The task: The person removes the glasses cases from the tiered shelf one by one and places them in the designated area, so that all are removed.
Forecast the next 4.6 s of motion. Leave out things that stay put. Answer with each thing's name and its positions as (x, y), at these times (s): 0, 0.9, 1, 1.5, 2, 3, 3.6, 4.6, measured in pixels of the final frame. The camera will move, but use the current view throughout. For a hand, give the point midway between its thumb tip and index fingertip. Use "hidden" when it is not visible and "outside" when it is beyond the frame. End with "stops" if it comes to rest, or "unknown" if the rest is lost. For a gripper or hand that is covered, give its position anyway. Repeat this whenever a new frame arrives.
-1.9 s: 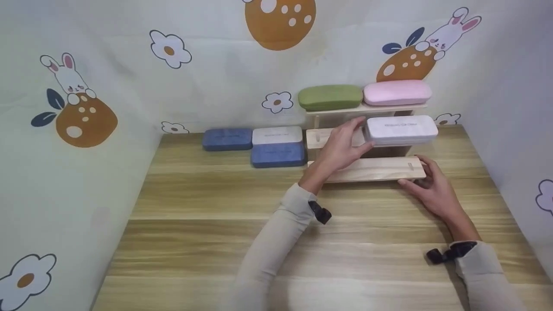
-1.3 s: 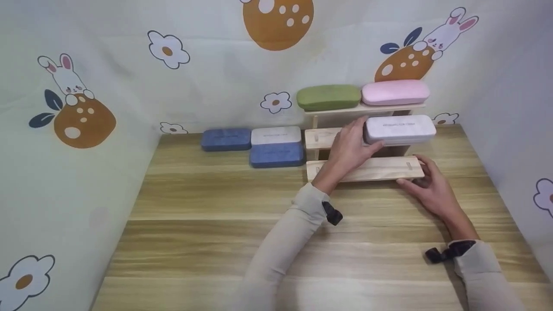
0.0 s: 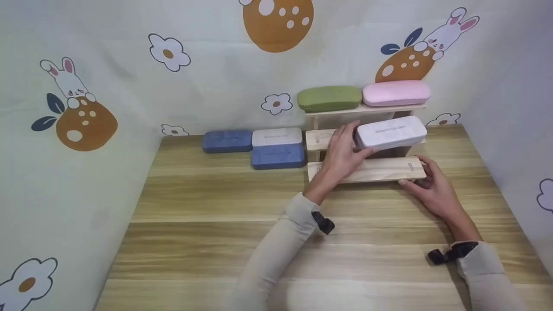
white glasses case: (391, 133) (363, 138) (360, 138) (345, 139) (333, 138) (303, 136) (288, 139) (270, 144)
left hand: (364, 137) (338, 143) (335, 143) (320, 144) (307, 142) (277, 143) (262, 146) (243, 151)

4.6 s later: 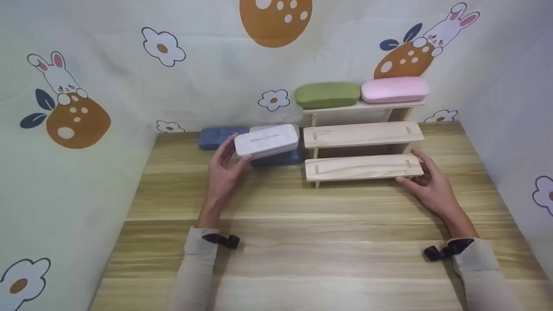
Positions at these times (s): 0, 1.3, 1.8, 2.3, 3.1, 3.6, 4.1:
white glasses case: (267, 141) (230, 151) (219, 154) stops
left hand: (240, 148) (206, 157) (193, 161) (194, 163) (195, 161) (197, 157) (231, 135)

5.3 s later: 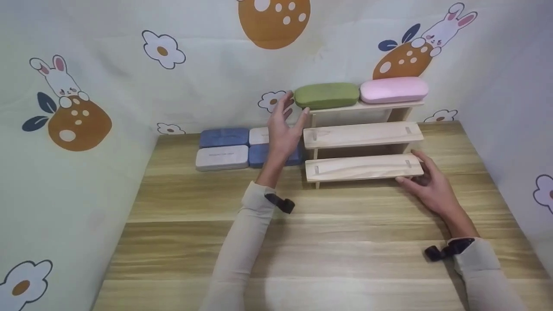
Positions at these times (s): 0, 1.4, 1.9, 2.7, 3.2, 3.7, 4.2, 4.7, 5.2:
green glasses case: (327, 96) (323, 100) (318, 105) (307, 118) (300, 124) (294, 129) (283, 134) (271, 145) (272, 157)
left hand: (297, 102) (298, 108) (294, 114) (282, 130) (274, 135) (267, 139) (258, 144) (247, 155) (247, 164)

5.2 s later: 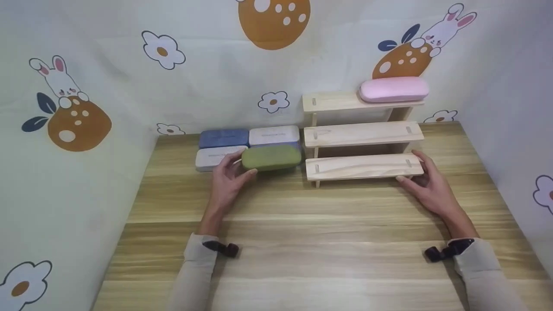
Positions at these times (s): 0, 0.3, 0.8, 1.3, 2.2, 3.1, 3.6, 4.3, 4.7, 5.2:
green glasses case: (271, 157) (274, 164) (277, 170) stops
left hand: (247, 164) (250, 169) (253, 175) (253, 179) (252, 179) (275, 161) (321, 142) (355, 103) (365, 95) (369, 94)

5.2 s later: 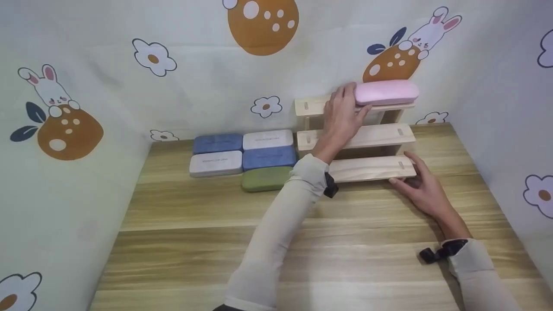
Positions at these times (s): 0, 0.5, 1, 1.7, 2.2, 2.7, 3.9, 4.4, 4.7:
pink glasses case: (386, 92) (385, 94) (376, 99) (347, 132) (315, 150) (280, 158) (226, 175) (216, 181) (212, 186)
left hand: (360, 97) (359, 99) (351, 107) (322, 137) (288, 156) (255, 165) (203, 183) (193, 187) (190, 191)

